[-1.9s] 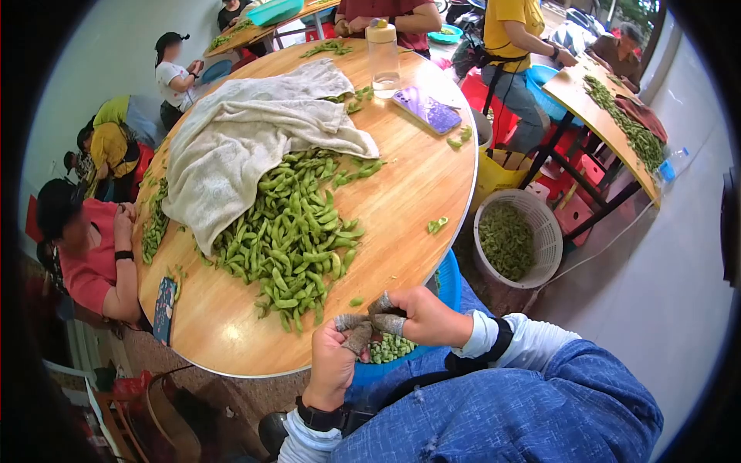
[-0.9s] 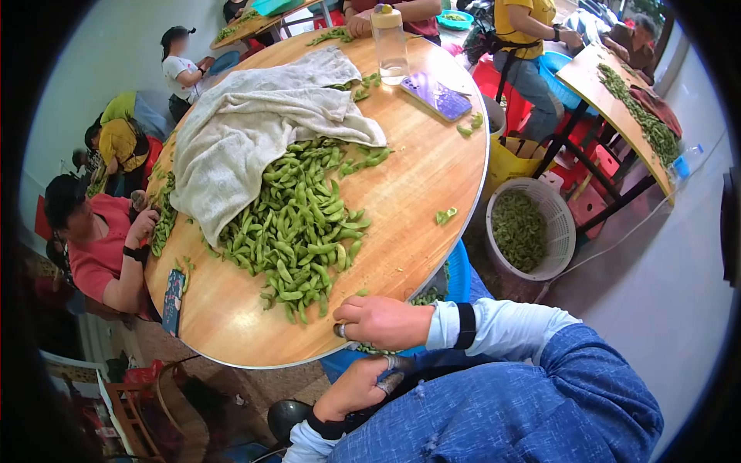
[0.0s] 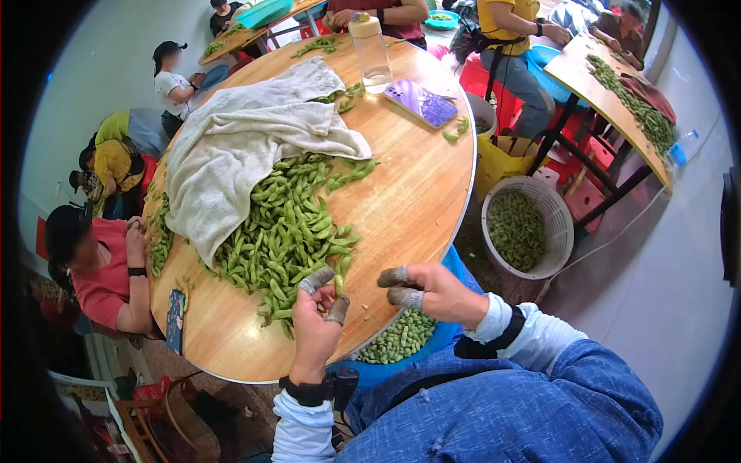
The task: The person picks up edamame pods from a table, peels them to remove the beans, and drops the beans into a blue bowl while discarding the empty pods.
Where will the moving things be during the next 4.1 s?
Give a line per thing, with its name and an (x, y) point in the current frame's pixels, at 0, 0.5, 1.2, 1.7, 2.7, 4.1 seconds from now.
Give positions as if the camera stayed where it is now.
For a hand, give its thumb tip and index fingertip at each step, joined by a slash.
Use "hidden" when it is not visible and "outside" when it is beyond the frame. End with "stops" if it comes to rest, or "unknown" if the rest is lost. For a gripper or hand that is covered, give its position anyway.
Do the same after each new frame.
yellowish edamame pod: (338, 284) (366, 317) (369, 319) (374, 323) (368, 320) (369, 299)
left hand: (345, 302)/(329, 273) (375, 334)/(369, 315) (365, 328)/(359, 316) (365, 336)/(365, 321) (371, 329)/(366, 315) (372, 317)/(368, 310)
right hand: (390, 295)/(381, 286) (377, 313)/(372, 318) (379, 310)/(378, 322) (381, 314)/(379, 322) (382, 321)/(378, 314) (384, 284)/(377, 283)

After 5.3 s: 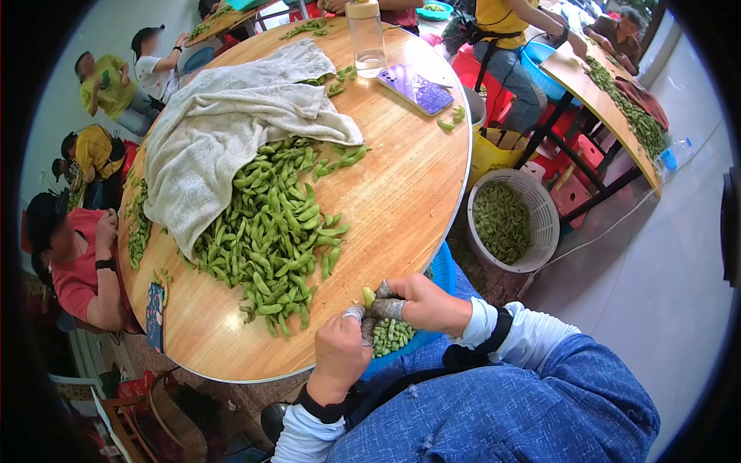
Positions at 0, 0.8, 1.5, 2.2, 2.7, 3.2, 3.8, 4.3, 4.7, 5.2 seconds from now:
yellowish edamame pod: (368, 297) (363, 301) (358, 304) (349, 314) (344, 322) (476, 216) hidden hidden hidden hidden
green edamame pod: (333, 257) (333, 257) (333, 257) (333, 257) (333, 257) (333, 257) (329, 266) (353, 313) (361, 313) (366, 315)
left hand: (362, 328)/(360, 312) (360, 335)/(357, 317) (358, 318)/(358, 310) (361, 324)/(343, 311) (352, 328)/(350, 316) (361, 320)/(353, 308) (337, 268)/(333, 259) (339, 324)/(348, 321) (359, 334)/(363, 324) (364, 338)/(363, 326)
right hand: (374, 307)/(367, 306) (376, 314)/(368, 316) (368, 314)/(363, 313) (364, 324)/(361, 320) (373, 332)/(365, 323) (504, 220)/(501, 212) (386, 296)/(375, 269) (383, 309)/(359, 297) (368, 310)/(358, 304) (375, 315)/(372, 322)

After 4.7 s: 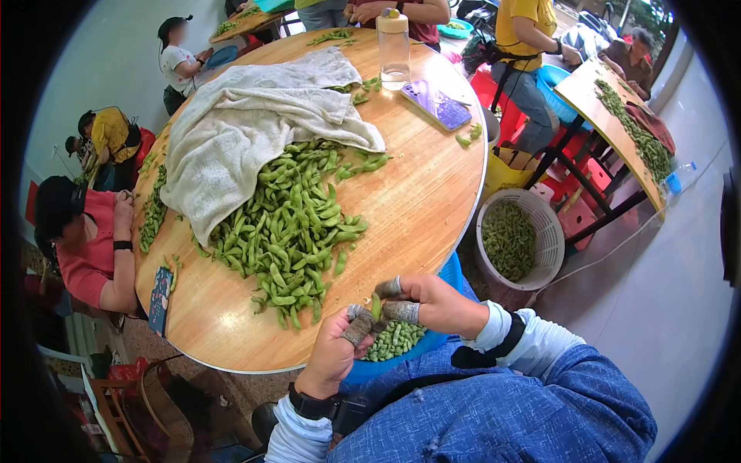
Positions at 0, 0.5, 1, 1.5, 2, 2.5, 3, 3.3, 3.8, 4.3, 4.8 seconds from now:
green edamame pod: (376, 307) (381, 309) (380, 314) (375, 312) (368, 321) (373, 320) hidden hidden hidden hidden hidden
green edamame pod: (340, 263) (340, 263) (340, 263) (340, 263) (340, 263) (340, 263) (342, 261) (352, 280) (372, 318) (373, 306) (366, 303)
left hand: (372, 328)/(377, 318) (376, 333)/(376, 320) (376, 327)/(377, 323) (379, 326)/(367, 320) (375, 328)/(377, 323) (371, 331)/(381, 323) (345, 273)/(336, 273) (351, 295)/(345, 291) (384, 329)/(385, 315) (367, 313)/(379, 318) (372, 309)/(378, 310)
right hand: (384, 304)/(374, 298) (389, 309)/(386, 317) (390, 310)/(389, 320) (384, 315)/(377, 319) (383, 323)/(380, 321) (399, 326)/(390, 317) (486, 243)/(482, 235) (406, 289)/(396, 279) (386, 309)/(377, 310) (386, 305)/(379, 309) (386, 298)/(386, 305)

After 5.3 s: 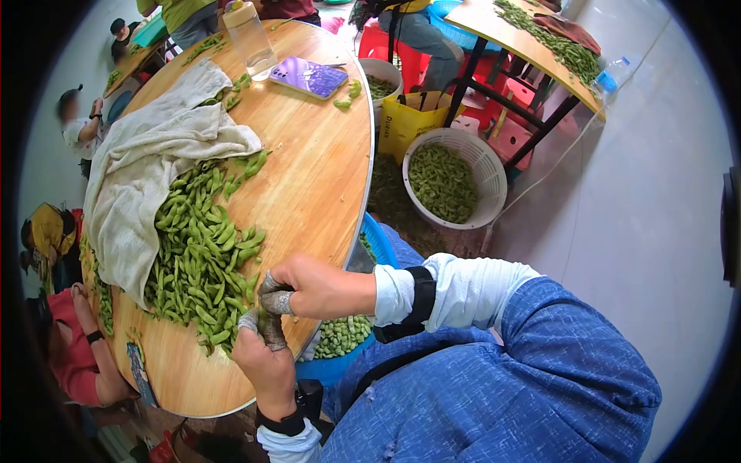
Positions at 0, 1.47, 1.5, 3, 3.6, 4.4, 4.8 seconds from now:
green edamame pod: (261, 308) (279, 249) (287, 224) (344, 172) hidden hidden hidden
left hand: (270, 316)/(261, 313) (284, 338)/(294, 326) (286, 339)/(297, 329) (354, 342)/(358, 319) (348, 358)/(344, 336) outside unknown
right hand: (277, 303)/(281, 307) (290, 238)/(289, 241) (296, 212)/(294, 220) (361, 169)/(350, 170) (282, 246)/(274, 229) (285, 296)/(278, 288) (288, 305)/(280, 293)

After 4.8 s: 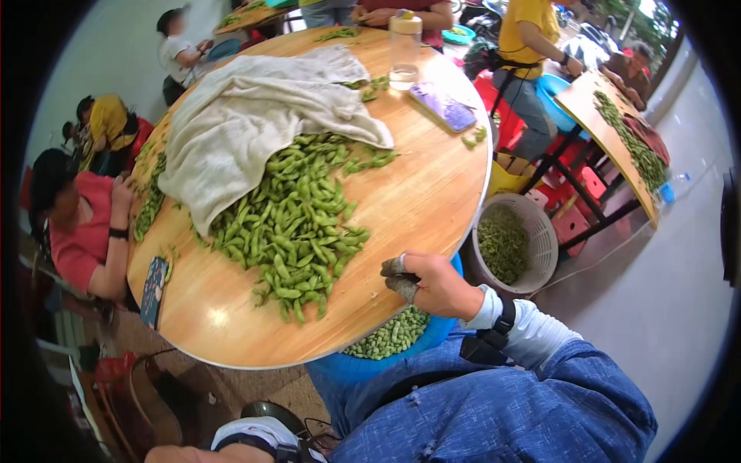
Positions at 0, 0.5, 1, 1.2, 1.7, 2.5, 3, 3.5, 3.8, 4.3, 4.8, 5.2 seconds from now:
green edamame pod: hidden hidden hidden hidden (365, 289) (372, 288) (375, 293) (365, 295) (365, 302) (366, 306) (376, 298) (434, 255)
right hand: (392, 285)/(389, 272) (398, 281)/(393, 269) (394, 281)/(396, 269) (381, 279)/(379, 262) (375, 283)/(361, 280) (384, 287)/(381, 294) (386, 290)/(381, 295) (380, 291)/(373, 296) (376, 297)/(372, 298) (384, 312)/(373, 303) (396, 298)/(391, 292) (447, 256)/(439, 248)

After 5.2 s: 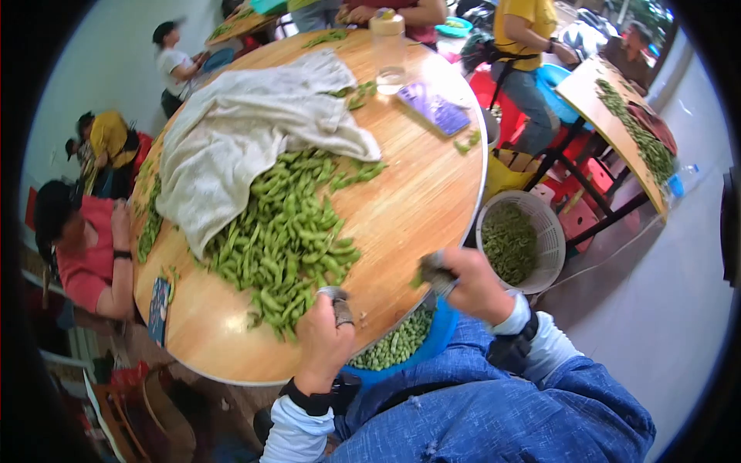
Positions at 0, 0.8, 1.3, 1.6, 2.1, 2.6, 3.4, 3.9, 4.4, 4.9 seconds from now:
left hand: (342, 309)/(344, 298) (346, 317)/(352, 314) (352, 320)/(351, 322) (354, 325)/(351, 326) (360, 332)/(358, 334) (368, 332)/(356, 330) (357, 333)/(354, 323) (339, 321)/(348, 324) (348, 327)/(355, 322) (348, 332)/(345, 323)
right hand: (432, 279)/(423, 271) (366, 308)/(359, 307) (364, 319)/(363, 318) (364, 323)/(366, 320) (366, 322)/(366, 326) (365, 327)/(363, 326) (358, 316)/(355, 320) (357, 327)/(351, 323) (359, 328)/(354, 319) (370, 333)/(358, 327)

